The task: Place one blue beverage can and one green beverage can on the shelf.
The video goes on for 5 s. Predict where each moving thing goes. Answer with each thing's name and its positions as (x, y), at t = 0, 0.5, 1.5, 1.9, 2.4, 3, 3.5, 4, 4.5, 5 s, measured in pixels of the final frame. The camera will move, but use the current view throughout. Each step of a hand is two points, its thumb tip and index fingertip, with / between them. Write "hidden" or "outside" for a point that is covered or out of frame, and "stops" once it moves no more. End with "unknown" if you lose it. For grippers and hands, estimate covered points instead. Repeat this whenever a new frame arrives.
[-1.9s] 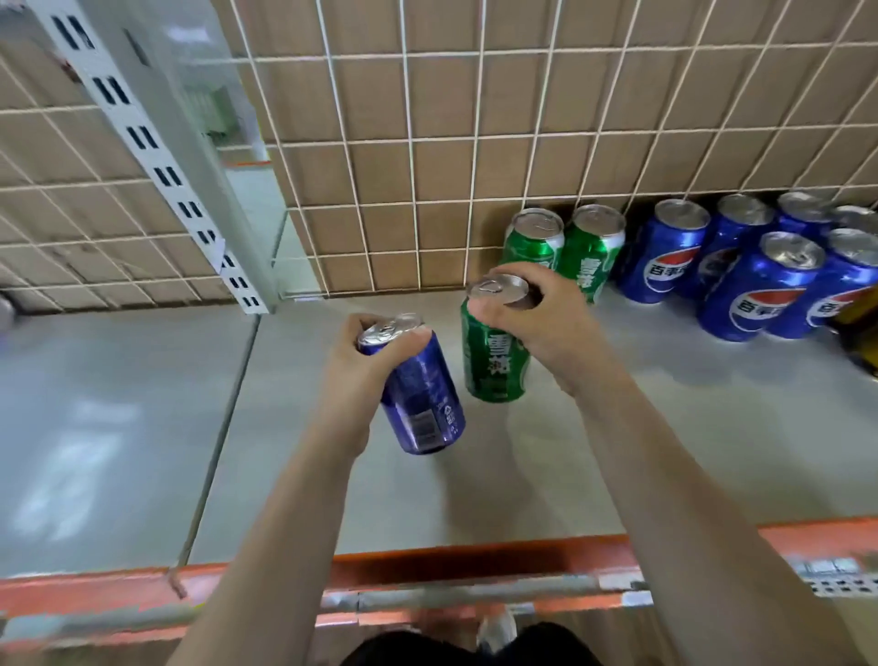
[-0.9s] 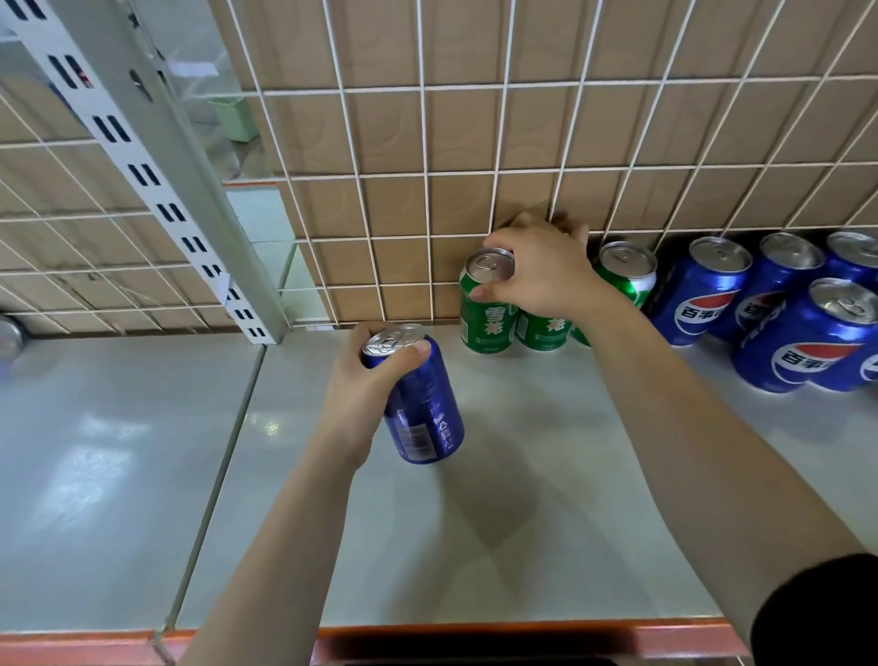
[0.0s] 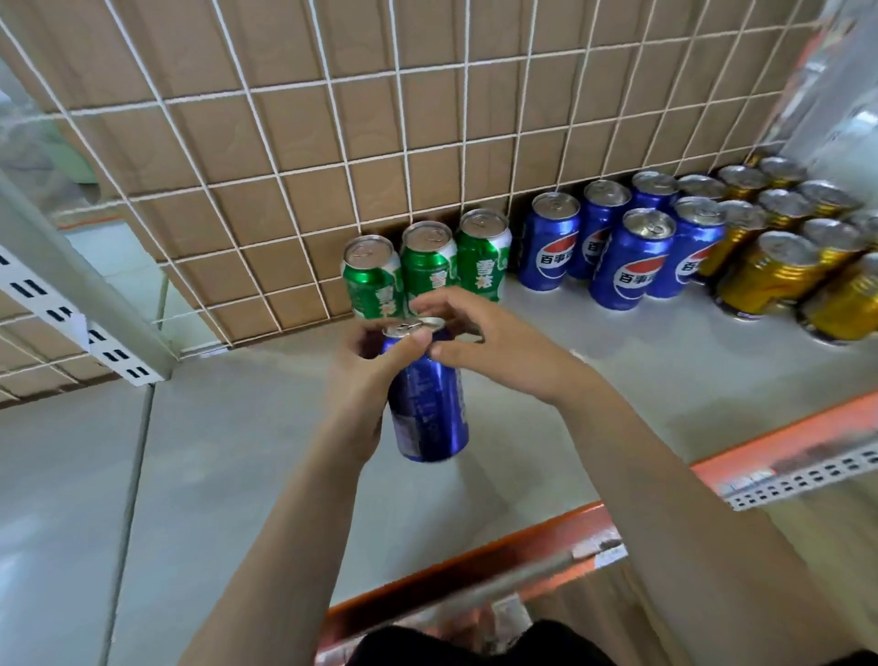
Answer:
blue Pepsi can: (425, 393) (597, 341) (591, 281) (584, 274) (582, 273) (581, 275) (581, 275) (581, 275) hidden hidden
left hand: (434, 339)/(417, 324) (568, 325)/(566, 294) (596, 299)/(557, 257) (597, 286)/(544, 261) (586, 298)/(546, 263) (583, 327)/(538, 296) (612, 417)/(572, 378) outside outside unknown
right hand: (422, 348)/(405, 305) (596, 343)/(574, 270) (590, 263)/(581, 239) (576, 252)/(584, 227) (582, 258)/(576, 225) (608, 284)/(614, 223) (653, 416)/(646, 370) outside/(591, 665) outside outside

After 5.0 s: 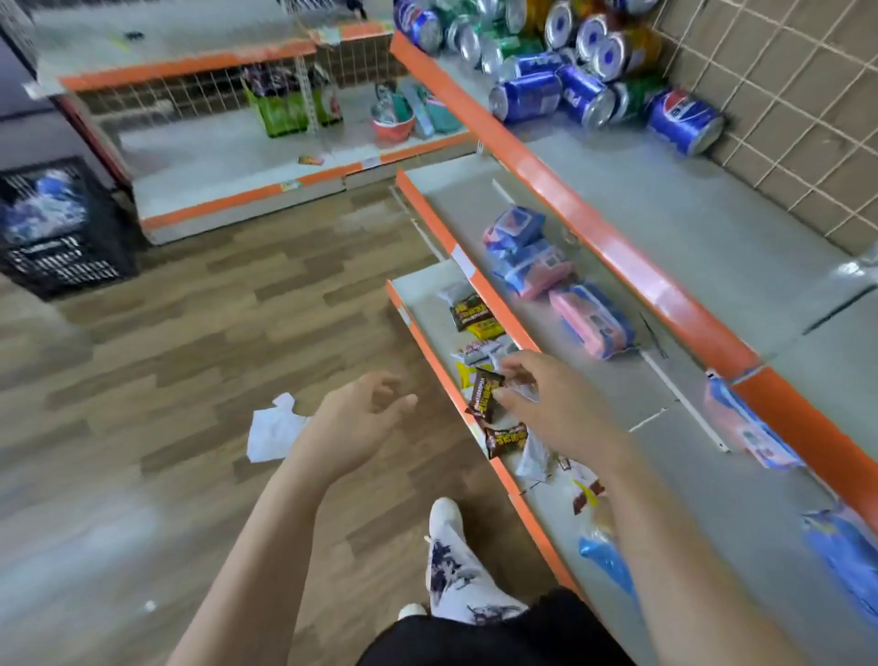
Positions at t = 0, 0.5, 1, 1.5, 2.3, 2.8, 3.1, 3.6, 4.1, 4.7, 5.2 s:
blue Pepsi can: (418, 23) (418, 23) (418, 23) (418, 23) (417, 20) (408, 5) (417, 23) outside outside (420, 38) (433, 173)
green Sprite can: (457, 26) (457, 26) (457, 26) (457, 26) (457, 26) (450, 26) (453, 27) (448, 32) (432, 20) (425, 65) (419, 239)
left hand: (413, 391)/(405, 374) (380, 217)/(374, 216) (357, 98)/(358, 96) (386, 27)/(385, 25) outside/(415, 30) outside/(412, 8) (403, 20)/(427, 20) outside/(395, 0) outside (428, 16)/(447, 28) (430, 143)/(468, 165)
right hand: (494, 387)/(494, 357) (440, 209)/(439, 193) (409, 106)/(414, 97) (433, 32)/(435, 23) outside (436, 7)/outside (436, 13)/outside (427, 23)/(447, 4) outside outside/(465, 41) (437, 179)/(467, 226)

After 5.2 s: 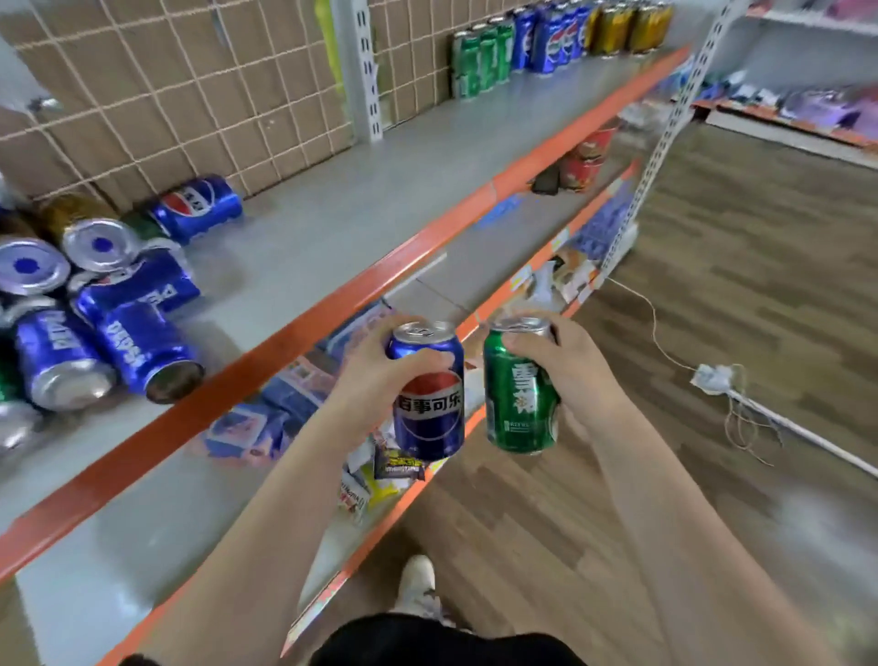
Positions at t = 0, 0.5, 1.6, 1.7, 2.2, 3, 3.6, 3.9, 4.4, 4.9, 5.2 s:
blue Pepsi can: (427, 390) (560, 217) (565, 60) (555, 54) (541, 33) (506, 47) (518, 41) (555, 22) (623, 6) outside outside
green Sprite can: (520, 384) (629, 257) (599, 81) (586, 78) (521, 64) (440, 76) stops
left hand: (448, 360)/(440, 329) (581, 193)/(563, 191) (556, 67)/(547, 49) (547, 62)/(535, 44) (533, 43)/(497, 46) (487, 73)/(467, 61) (499, 65)/(477, 54) (534, 54)/(524, 31) (608, 23)/(585, 19) (606, 7)/(585, 2) (608, 10)/(585, 7)
right hand: (498, 341)/(501, 329) (622, 213)/(631, 201) (611, 49)/(600, 40) (597, 46)/(585, 38) (526, 40)/(514, 27) (445, 56)/(435, 50) (463, 34)/(448, 22) (519, 48)/(505, 38) (599, 62)/(586, 61) (613, 57)/(600, 56) (614, 54)/(601, 53)

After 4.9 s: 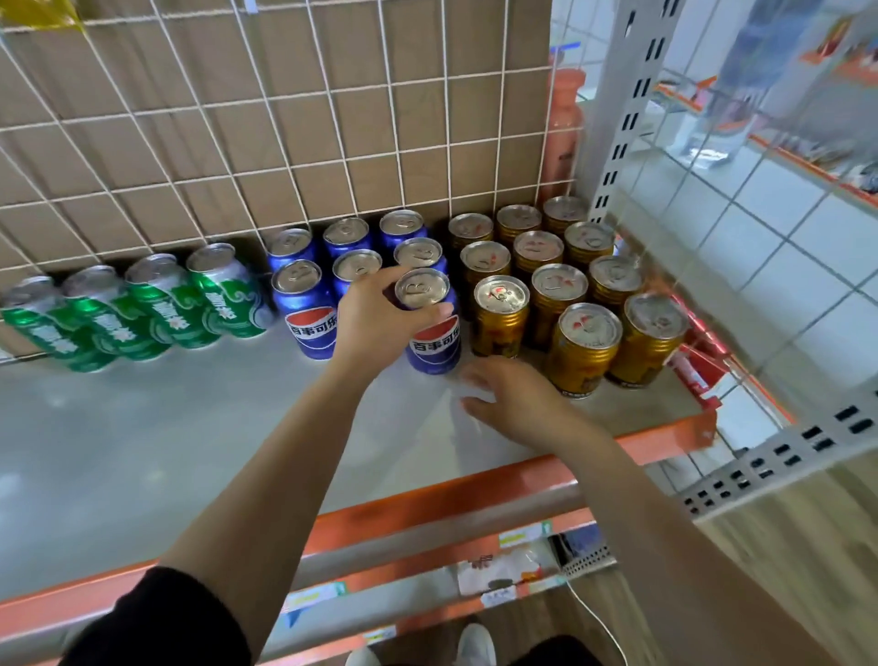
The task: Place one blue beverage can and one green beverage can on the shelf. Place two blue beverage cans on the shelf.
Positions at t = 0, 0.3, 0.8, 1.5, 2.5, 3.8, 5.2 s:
left hand: (447, 301)/(421, 267) (462, 302)/(432, 272) (463, 304)/(421, 271) (450, 304)/(412, 277) outside outside outside
right hand: (457, 396)/(453, 370) (465, 391)/(457, 367) (464, 393)/(458, 365) (463, 402)/(459, 374) (170, 596)/(173, 528) outside outside

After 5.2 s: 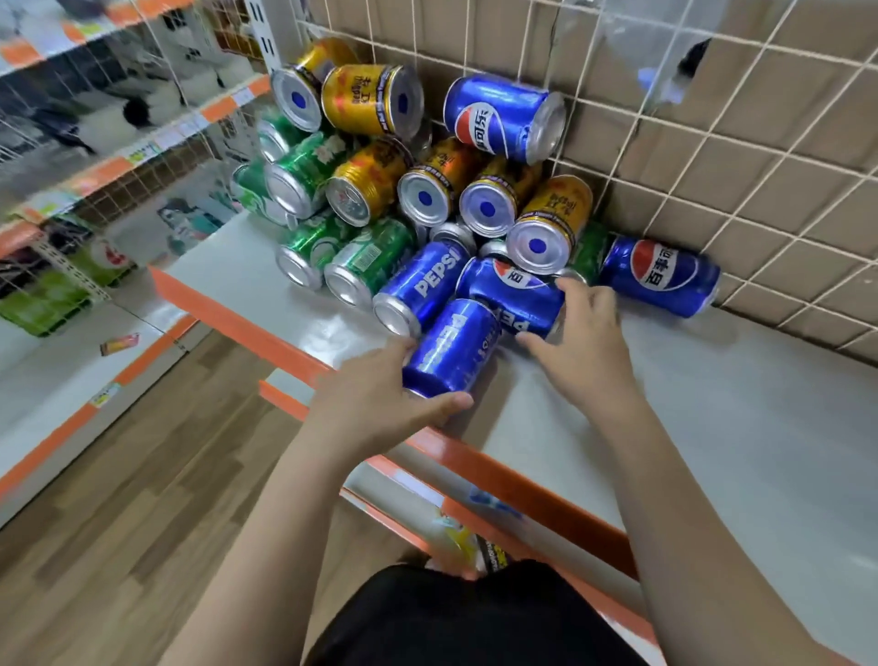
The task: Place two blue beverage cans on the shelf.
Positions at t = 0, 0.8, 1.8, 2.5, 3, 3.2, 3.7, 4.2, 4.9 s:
blue Pepsi can: (451, 349) (415, 340) (581, 534) outside hidden hidden hidden hidden hidden
blue Pepsi can: (510, 294) (515, 354) outside hidden hidden hidden hidden hidden hidden
left hand: (466, 391)/(417, 336) (429, 352)/(415, 290) (642, 502)/(633, 464) unknown
right hand: (518, 335)/(556, 281) (482, 326)/(520, 287) (716, 568)/(724, 510) unknown

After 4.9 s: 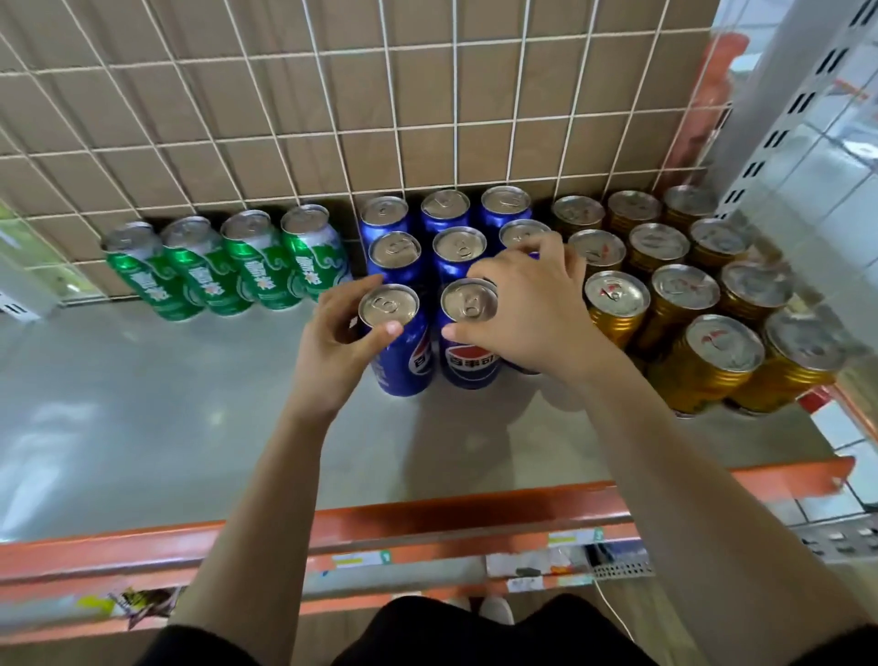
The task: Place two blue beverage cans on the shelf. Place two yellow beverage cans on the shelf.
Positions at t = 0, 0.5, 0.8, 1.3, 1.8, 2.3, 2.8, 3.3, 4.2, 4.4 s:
left hand: (402, 325)/(387, 283) (423, 350)/(371, 294) (430, 342)/(388, 286) (414, 350)/(379, 304) (418, 349)/(383, 297) (393, 430)/(352, 363) outside outside outside outside
right hand: (439, 324)/(468, 281) (448, 321)/(459, 275) (450, 309)/(458, 263) (444, 314)/(466, 282) (452, 327)/(465, 276) (486, 426)/(512, 353) (284, 630)/(291, 562) outside outside outside

